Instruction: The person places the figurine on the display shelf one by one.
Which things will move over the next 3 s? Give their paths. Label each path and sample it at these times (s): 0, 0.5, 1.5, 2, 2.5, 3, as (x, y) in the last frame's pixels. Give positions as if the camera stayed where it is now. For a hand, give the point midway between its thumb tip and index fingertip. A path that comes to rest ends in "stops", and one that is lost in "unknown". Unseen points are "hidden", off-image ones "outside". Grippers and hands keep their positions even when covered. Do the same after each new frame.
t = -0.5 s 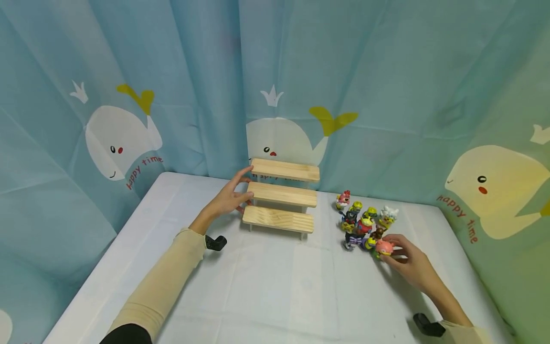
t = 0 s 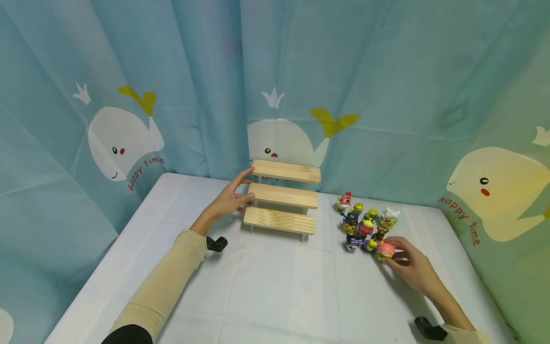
pink-hooded figurine with green body: (385, 251) (386, 250) (398, 219) (385, 200) (351, 174) (313, 160)
right hand: (393, 250) (395, 250) (408, 220) (395, 200) (361, 175) (322, 158)

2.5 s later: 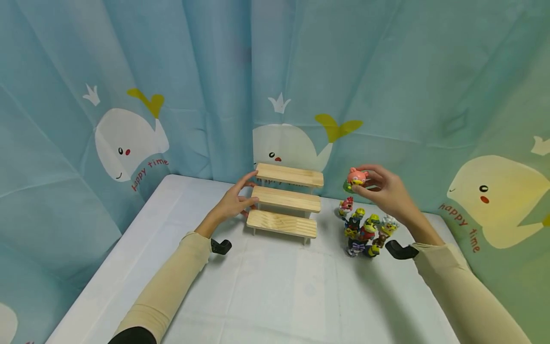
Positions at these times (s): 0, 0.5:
pink-hooded figurine with green body: (355, 179) (317, 164)
right hand: (364, 179) (326, 163)

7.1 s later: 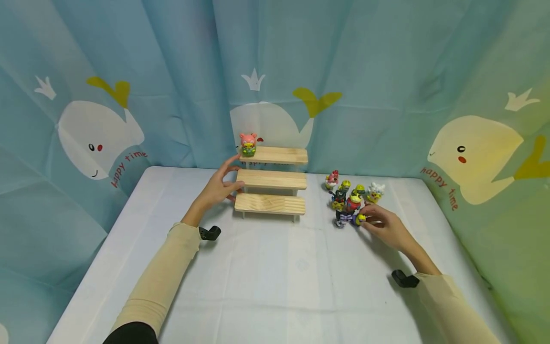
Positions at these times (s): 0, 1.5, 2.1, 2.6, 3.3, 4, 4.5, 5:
small yellow-green-headed figurine in dark blue: (359, 220) (367, 215) (374, 200) (374, 192) (358, 173) (332, 158) (303, 150) (279, 146)
right hand: (371, 219) (379, 214) (387, 199) (387, 190) (371, 172) (344, 155) (315, 146) (291, 142)

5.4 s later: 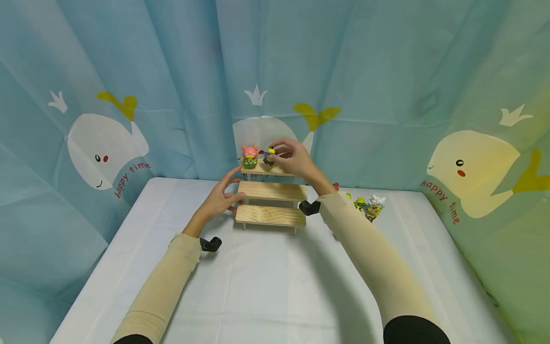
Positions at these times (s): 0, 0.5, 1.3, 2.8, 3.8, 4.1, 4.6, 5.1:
right hand: (280, 152) (277, 153) (275, 154) (278, 156) (340, 178) (356, 186) (369, 203) (373, 219)

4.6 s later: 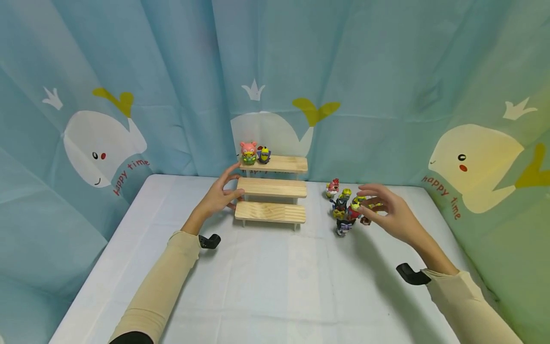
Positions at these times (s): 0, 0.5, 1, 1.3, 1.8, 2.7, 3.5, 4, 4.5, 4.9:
black-eared Kuromi figurine with purple bow: (344, 226) (344, 226) (344, 226) (344, 226) (345, 227) (345, 227) (345, 227) (351, 224) (358, 222) (360, 215)
right hand: (369, 200) (373, 215) (367, 223) (363, 225) (356, 226) (354, 228) (354, 228) (361, 225) (367, 223) (371, 215)

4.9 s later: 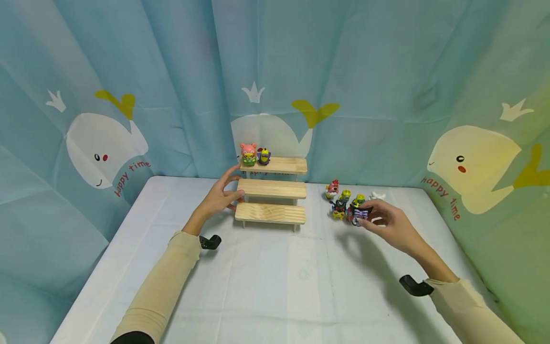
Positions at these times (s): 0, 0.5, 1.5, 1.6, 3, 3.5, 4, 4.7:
black-eared Kuromi figurine with purple bow: (359, 215) (358, 194) (316, 162) (310, 159) (281, 155) stops
right hand: (370, 216) (368, 195) (327, 163) (321, 160) (291, 153) (289, 153) (289, 153) (301, 154)

